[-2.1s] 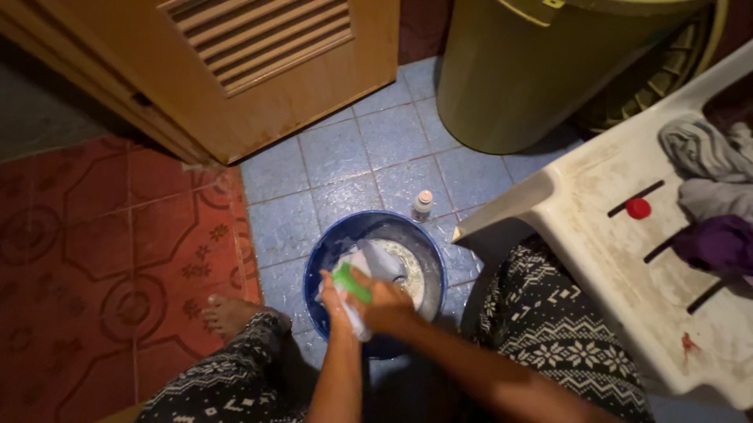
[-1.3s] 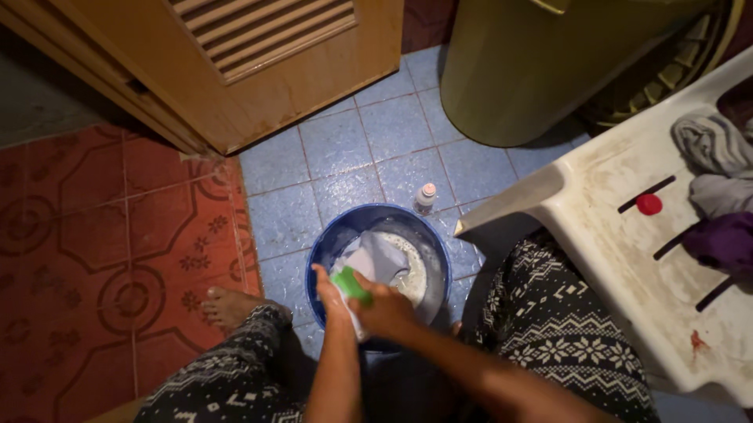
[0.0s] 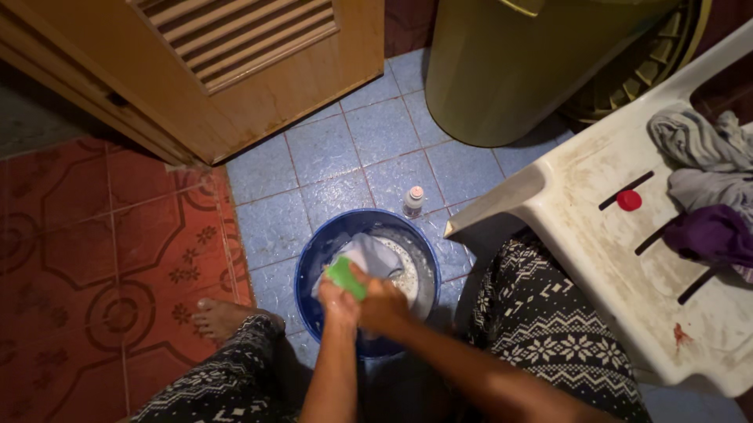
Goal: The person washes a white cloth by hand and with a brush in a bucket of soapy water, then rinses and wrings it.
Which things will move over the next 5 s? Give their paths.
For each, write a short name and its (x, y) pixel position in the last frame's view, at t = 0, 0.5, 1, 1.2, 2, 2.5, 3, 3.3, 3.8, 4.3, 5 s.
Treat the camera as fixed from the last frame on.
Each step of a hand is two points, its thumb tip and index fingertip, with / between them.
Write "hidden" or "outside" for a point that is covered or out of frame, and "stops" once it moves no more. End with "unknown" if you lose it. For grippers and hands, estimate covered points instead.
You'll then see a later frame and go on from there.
green scrub brush: (348, 280) (366, 254) (370, 244) (361, 283) (379, 214) (374, 201) (348, 231) (353, 262) (358, 239) (360, 248) (366, 245)
white cloth: (362, 264) (352, 278) (358, 276) (358, 267) (350, 256) (360, 264) (357, 281) (349, 274) (353, 282) (356, 279) (361, 286)
left hand: (335, 262)/(349, 255) (346, 268)/(361, 258) (344, 267)/(360, 258) (345, 266)/(360, 258) (361, 260)/(347, 235) (345, 250)/(357, 246) (340, 260)/(349, 247) (341, 258)/(356, 253) (344, 265)/(359, 256) (340, 264)/(357, 255) (353, 264)/(368, 258)
right hand: (351, 267)/(362, 250) (357, 270)/(365, 245) (360, 256)/(373, 238) (357, 290)/(366, 262) (374, 206)/(369, 218) (370, 205)/(369, 212) (338, 248)/(352, 226) (348, 266)/(358, 235) (351, 252)/(363, 237) (356, 258)/(365, 248) (359, 256)/(369, 242)

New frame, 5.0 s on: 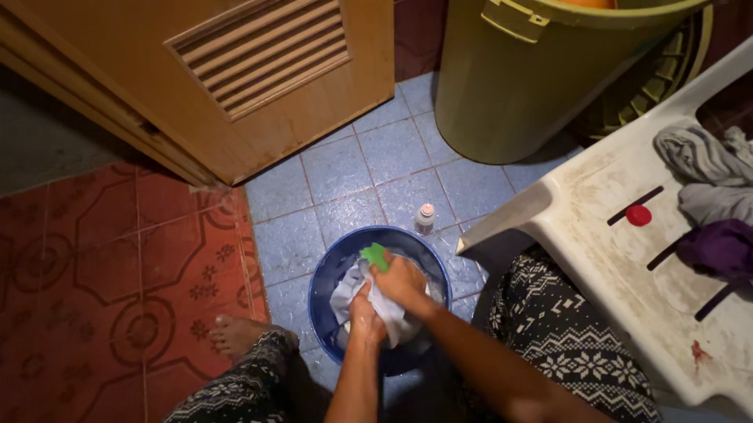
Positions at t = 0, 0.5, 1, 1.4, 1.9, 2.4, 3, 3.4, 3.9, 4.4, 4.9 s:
green scrub brush: (378, 258) (377, 259) (391, 254) (395, 276) (373, 293) (392, 265) (376, 264) (379, 271) (356, 297) (360, 300) (367, 267)
white cloth: (373, 300) (375, 293) (370, 289) (369, 295) (363, 283) (375, 290) (370, 299) (366, 300) (366, 281) (364, 289) (362, 303)
left hand: (366, 278)/(380, 272) (364, 274)/(377, 268) (352, 279)/(365, 270) (350, 276)/(370, 272) (373, 287)/(385, 282) (376, 282)/(388, 274) (360, 288)/(374, 281) (354, 287)/(373, 281) (344, 285)/(359, 276) (354, 282)/(366, 280) (346, 285)/(369, 289)
right hand: (371, 270)/(380, 256) (367, 273)/(384, 266) (386, 263)/(393, 252) (393, 273)/(384, 280) (376, 316)/(367, 302) (394, 284)/(388, 270) (370, 280)/(380, 260) (369, 288)/(376, 267) (357, 306)/(366, 282) (362, 292)/(379, 290) (364, 283)/(377, 269)

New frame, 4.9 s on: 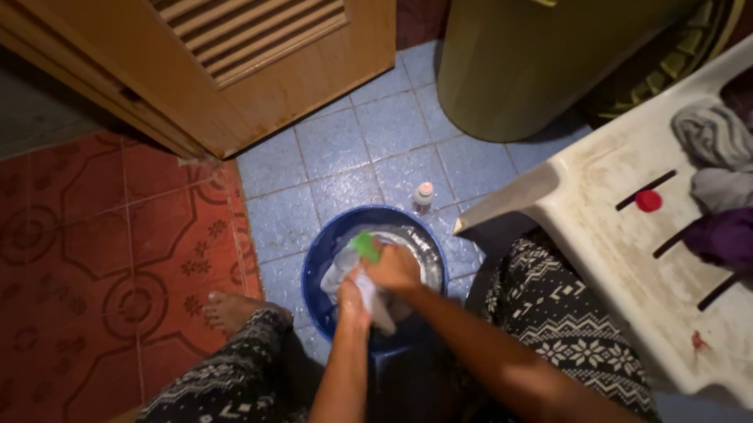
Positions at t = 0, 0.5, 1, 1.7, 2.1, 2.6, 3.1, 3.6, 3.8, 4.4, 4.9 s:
green scrub brush: (367, 249) (374, 245) (359, 267) (381, 251) (390, 279) (381, 304) (367, 265) (359, 286) (371, 247) (402, 250) hidden
white cloth: (361, 284) (370, 284) (359, 271) (369, 285) (364, 282) (364, 264) (370, 262) (367, 267) (368, 288) (371, 298) (376, 314)
left hand: (345, 266)/(368, 270) (360, 267)/(376, 263) (348, 272)/(359, 264) (359, 273)/(373, 268) (355, 271)/(371, 265) (357, 261)/(371, 259) (358, 270)/(366, 261) (347, 271)/(362, 264) (355, 272)/(370, 269) (341, 296)/(363, 291) (353, 315)/(373, 311)
right hand: (363, 265)/(376, 251) (364, 258)/(376, 244) (356, 277)/(376, 271) (373, 265)/(388, 258) (387, 278)/(383, 283) (383, 319)/(382, 294) (370, 283)/(375, 258) (362, 298)/(369, 267) (370, 262)/(381, 239) (400, 256)/(416, 244) (404, 277)/(418, 267)

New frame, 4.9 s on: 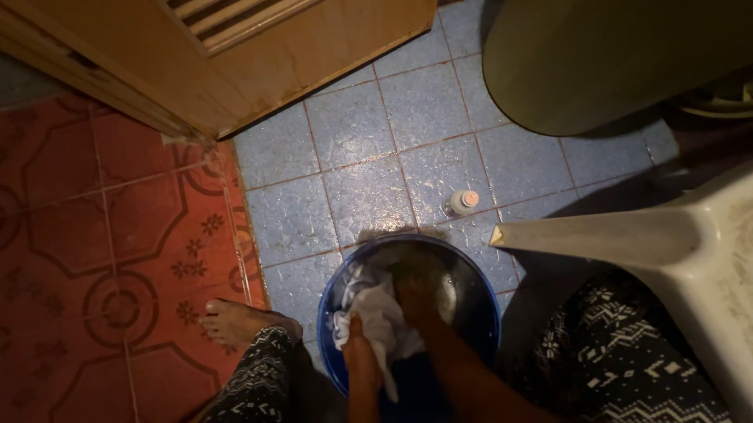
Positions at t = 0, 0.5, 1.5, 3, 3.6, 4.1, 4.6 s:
green scrub brush: hidden hidden (373, 266) (353, 280) (370, 265) (356, 291) (403, 262)
white cloth: (375, 317) (368, 309) (367, 299) (363, 280) (363, 283) (362, 273) (364, 273)
left hand: (352, 319)/(372, 314) (340, 299)/(360, 298) (356, 285)/(368, 274) (337, 279)/(352, 269) (349, 282)/(363, 270) (343, 281)/(359, 273) (344, 272)/(362, 258)
right hand: (403, 279)/(418, 268) (383, 268)/(389, 263) (364, 275)/(375, 258) (349, 285)/(367, 275) (358, 279)/(374, 271) (354, 301)/(368, 290) (393, 263)/(391, 262)

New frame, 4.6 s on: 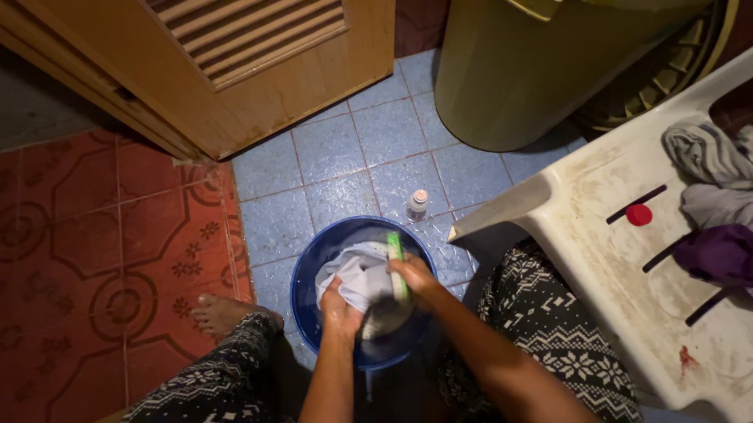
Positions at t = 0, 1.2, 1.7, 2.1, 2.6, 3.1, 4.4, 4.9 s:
green scrub brush: (397, 264) (367, 349) (387, 243) (367, 258) (365, 258) (357, 283) (355, 309) (391, 292)
white cloth: (358, 275) (370, 290) (370, 297) (366, 303) (368, 310) (366, 309) (360, 297) (358, 302)
left hand: (339, 273)/(356, 259) (367, 275)/(382, 280) (367, 277)/(379, 275) (354, 279)/(371, 275) (350, 283)/(361, 277) (339, 282)/(356, 276) (337, 287)/(362, 280) (332, 284)/(358, 279)
right hand: (387, 265)/(385, 264) (376, 371)/(355, 338) (377, 253)/(383, 233) (362, 270)/(371, 244) (353, 266)/(363, 245) (357, 284)/(371, 279) (356, 303)/(364, 289) (387, 281)/(378, 289)

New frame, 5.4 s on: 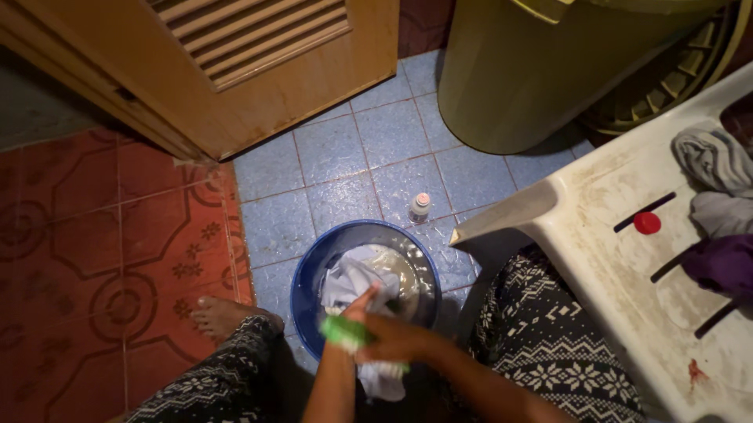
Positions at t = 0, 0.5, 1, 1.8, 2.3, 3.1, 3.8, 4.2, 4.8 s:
green scrub brush: (356, 338) (381, 338) (372, 243) (369, 267) (356, 295) (358, 285) (365, 238) (361, 244) (360, 289)
white cloth: (361, 296) (377, 291) (374, 310) (372, 315) (361, 302) (362, 303) (380, 304) (380, 309) (365, 284)
left hand: (372, 285)/(394, 298) (352, 268)/(373, 267) (363, 276)/(367, 272) (351, 278)/(367, 271) (337, 272)/(357, 269) (335, 268)/(358, 265) (356, 266)/(372, 256) (351, 265)/(367, 254) (329, 261)/(350, 255)
right hand: (362, 347)/(351, 324) (374, 349)/(364, 319) (360, 249)/(373, 228) (361, 274)/(377, 260) (358, 298)/(367, 278) (357, 287)/(368, 265) (354, 255)/(377, 241) (352, 260)/(365, 241) (356, 303)/(367, 273)

